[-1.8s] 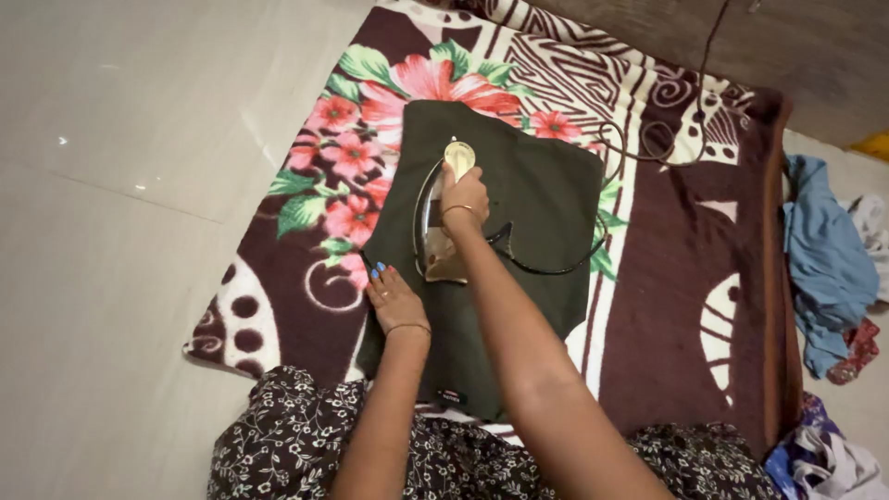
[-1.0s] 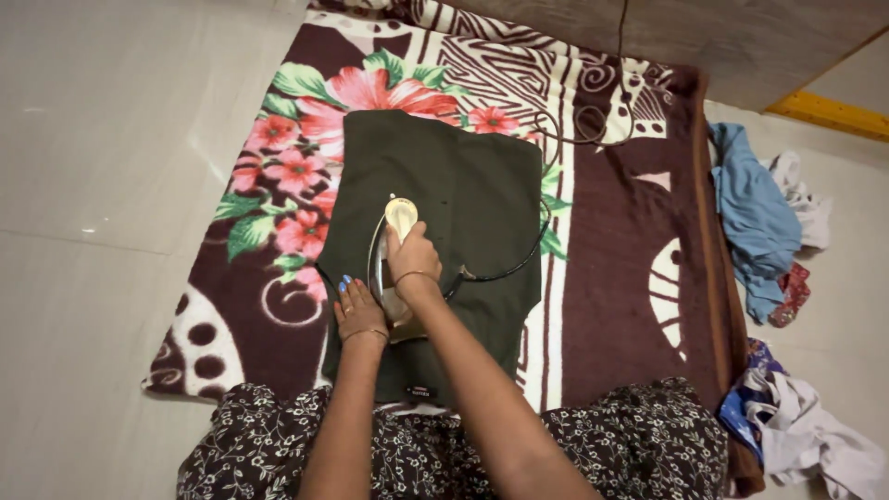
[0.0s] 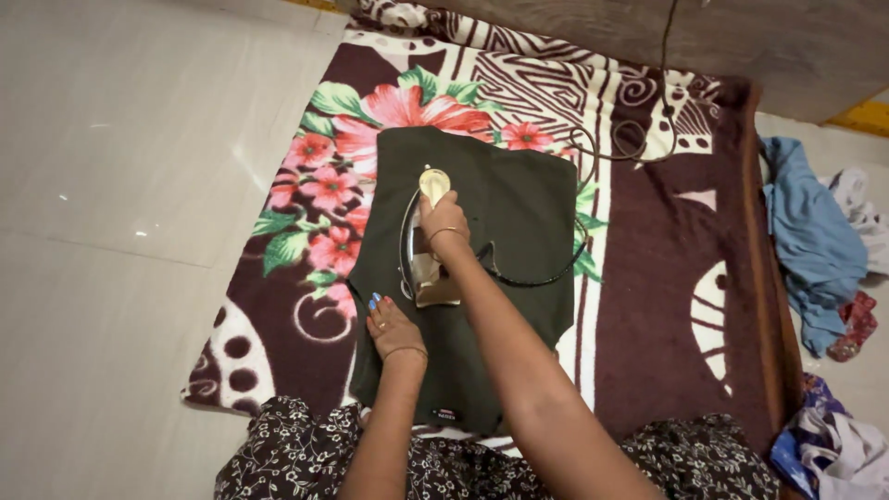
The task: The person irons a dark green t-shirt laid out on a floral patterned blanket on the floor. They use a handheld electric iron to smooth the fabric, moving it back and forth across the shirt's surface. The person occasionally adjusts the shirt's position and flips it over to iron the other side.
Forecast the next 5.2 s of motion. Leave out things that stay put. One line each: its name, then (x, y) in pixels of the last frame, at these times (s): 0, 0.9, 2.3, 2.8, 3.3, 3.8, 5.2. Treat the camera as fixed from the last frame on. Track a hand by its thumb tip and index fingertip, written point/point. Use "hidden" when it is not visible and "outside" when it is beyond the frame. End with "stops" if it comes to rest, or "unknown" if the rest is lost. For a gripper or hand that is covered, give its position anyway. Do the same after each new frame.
electric iron with cream handle: (432, 239) (417, 249) (411, 186) (416, 182) (426, 239) (439, 185) (437, 205)
left hand: (401, 323)/(384, 298) (403, 340)/(381, 275) (393, 308)/(372, 268) (399, 340)/(371, 268) (400, 343)/(371, 268) (401, 341)/(375, 271) (397, 316)/(390, 282)
right hand: (423, 196)/(447, 202) (401, 209)/(426, 212) (418, 209)/(406, 198) (412, 210)/(412, 200) (434, 274)/(424, 254) (443, 206)/(435, 196) (438, 237)/(429, 218)

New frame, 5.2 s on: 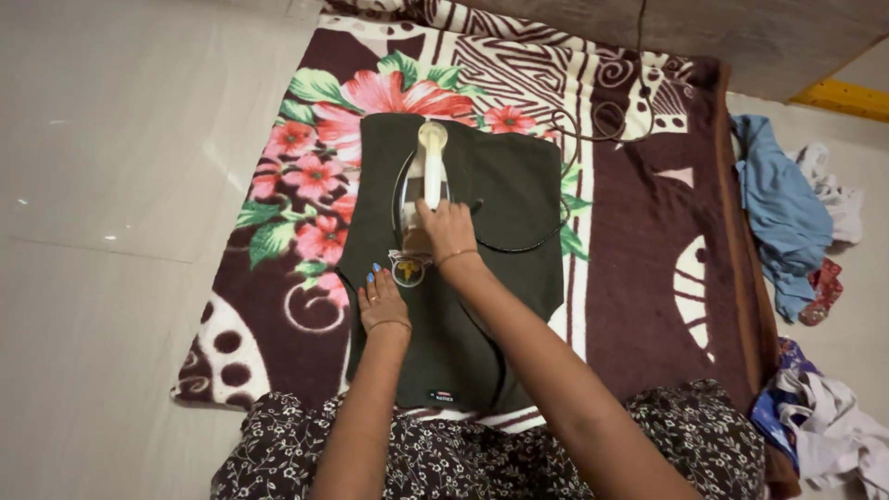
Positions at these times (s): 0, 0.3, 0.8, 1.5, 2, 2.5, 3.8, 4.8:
electric iron with cream handle: (428, 189) (425, 158) (420, 184) (426, 267) (399, 233) (395, 162) (442, 334) (423, 303)
left hand: (391, 303)/(383, 270) (396, 303)/(384, 271) (393, 298)/(381, 270) (399, 323)/(384, 301) (413, 347)/(407, 344) (415, 351)/(405, 347) (391, 332)/(384, 330) (383, 345)/(362, 329)
right hand: (430, 221)/(421, 202) (424, 179)/(418, 166) (425, 211)/(415, 201) (434, 315)/(422, 298) (405, 279)/(397, 256) (391, 188)/(386, 173) (483, 393)/(473, 367) (407, 277)/(431, 278)

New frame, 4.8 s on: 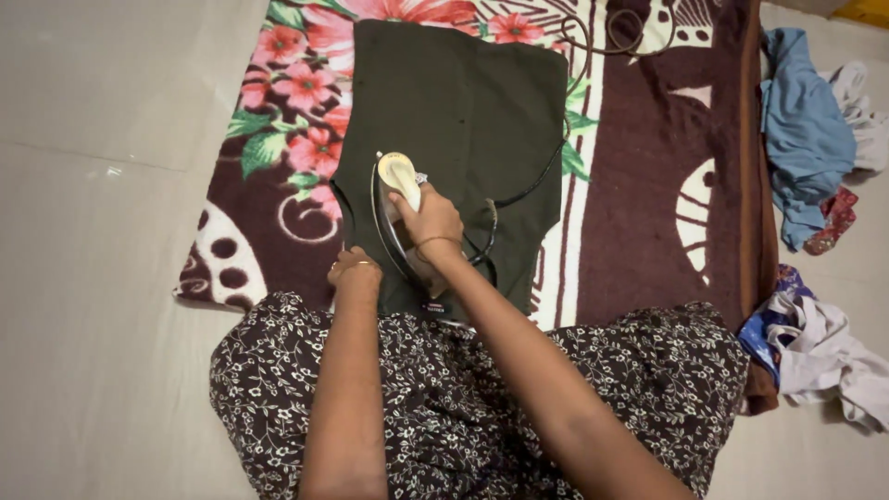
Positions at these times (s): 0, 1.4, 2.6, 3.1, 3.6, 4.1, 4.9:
electric iron with cream handle: (410, 222) (415, 241) (499, 246) (505, 232) (489, 252) (495, 215) (492, 111)
left hand: (372, 268)/(352, 251) (388, 277)/(378, 273) (484, 350)/(471, 308) (479, 358)/(472, 320) (482, 348)/(477, 324) (479, 345)/(477, 334) (476, 354)/(470, 348)
right hand: (392, 194)/(419, 197) (405, 217)/(415, 209) (504, 242)/(514, 218) (505, 202)/(512, 207) (487, 225)/(498, 227) (494, 180)/(508, 193) (488, 64)/(507, 81)

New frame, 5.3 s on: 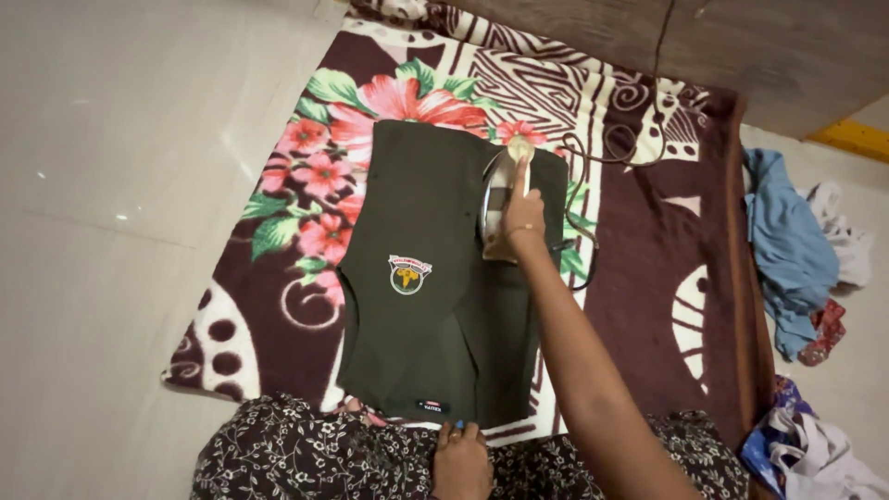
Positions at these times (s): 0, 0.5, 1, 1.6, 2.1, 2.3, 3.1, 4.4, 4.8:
electric iron with cream handle: (508, 201) (528, 303) (537, 265) (534, 175) (532, 188) (529, 219) (514, 304) (684, 310) (699, 316)
left hand: (484, 463)/(475, 442) (490, 462)/(482, 442) (493, 459)/(483, 443) (491, 443)/(480, 437) (492, 424)/(491, 406) (493, 428)/(493, 408) (495, 430)/(496, 404) (500, 413)/(499, 400) (497, 415)/(501, 397)
right hand: (497, 229)/(531, 160) (531, 309)/(541, 257) (538, 276)/(554, 222) (535, 165)/(571, 134) (541, 188)/(564, 148) (533, 219)/(559, 177) (495, 266)/(506, 279) (677, 335)/(674, 326) (679, 348)/(680, 331)

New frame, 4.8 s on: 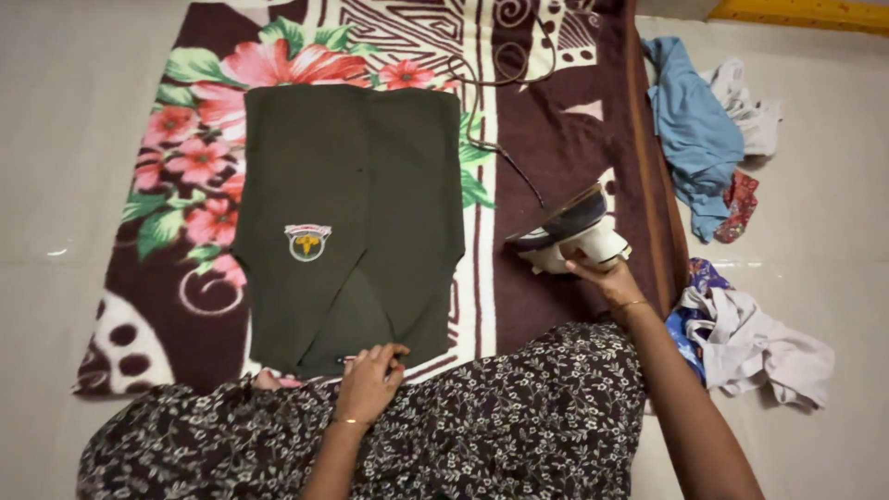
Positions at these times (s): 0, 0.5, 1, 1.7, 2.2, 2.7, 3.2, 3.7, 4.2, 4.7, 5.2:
dark green sleeveless shirt: (350, 228) (350, 228) (356, 226) (352, 223) (350, 222) (352, 213) (361, 192) (414, 112) (374, 179) (351, 61) (348, 92)
left hand: (400, 369)/(404, 352) (395, 351)/(395, 339) (448, 321)/(441, 307) (449, 338)/(442, 323) (431, 340)/(431, 331) (430, 248)/(435, 252) (340, 75)/(358, 70) outside (153, 78)/(149, 67) (171, 117)/(169, 102) (215, 168)/(220, 150)
right hand: (571, 266)/(576, 249) (461, 363)/(459, 354) (303, 372)/(314, 386) (295, 354)/(307, 359) (290, 350)/(305, 375) (319, 337)/(339, 333) (419, 278)/(431, 266) (570, 93)/(578, 73) (560, 95)/(561, 83) (544, 97)/(539, 85) (479, 150)/(466, 137)

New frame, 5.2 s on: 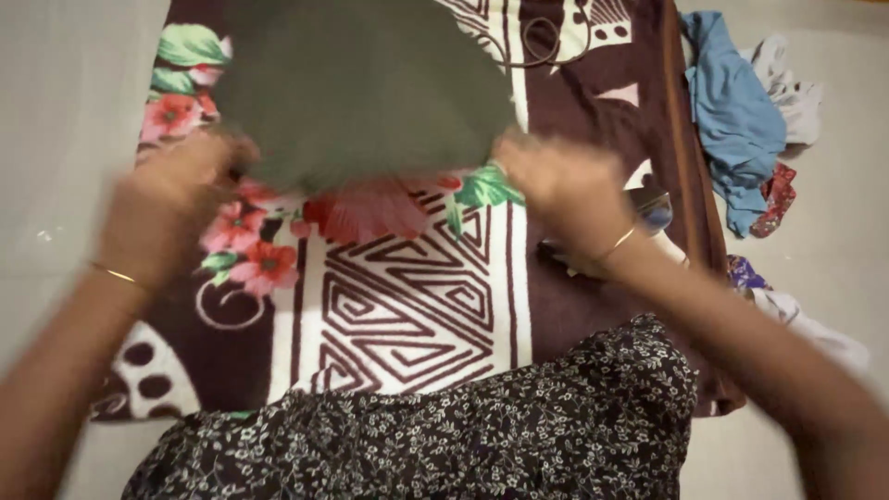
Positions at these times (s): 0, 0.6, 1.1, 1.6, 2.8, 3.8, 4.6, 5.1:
electric iron with cream handle: (632, 233) (632, 233) (632, 233) (632, 233) (416, 306) (454, 321) (437, 269) (443, 285)
dark green sleeveless shirt: (364, 90) (366, 202) (369, 228) (361, 233) stops
left hand: (223, 203)/(227, 182) (310, 348)/(311, 342) (321, 375)/(313, 374) (471, 396)/(453, 351) (457, 409)/(467, 389) (450, 390)/(449, 374) (447, 396)/(450, 385) (447, 390)/(453, 384)
right hand: (530, 169)/(515, 154) (462, 351)/(468, 343) (463, 383)/(461, 373) (635, 302)/(666, 272) (389, 287)/(415, 271) (443, 290)/(465, 283) (425, 224)/(451, 224) (433, 237)/(456, 241)

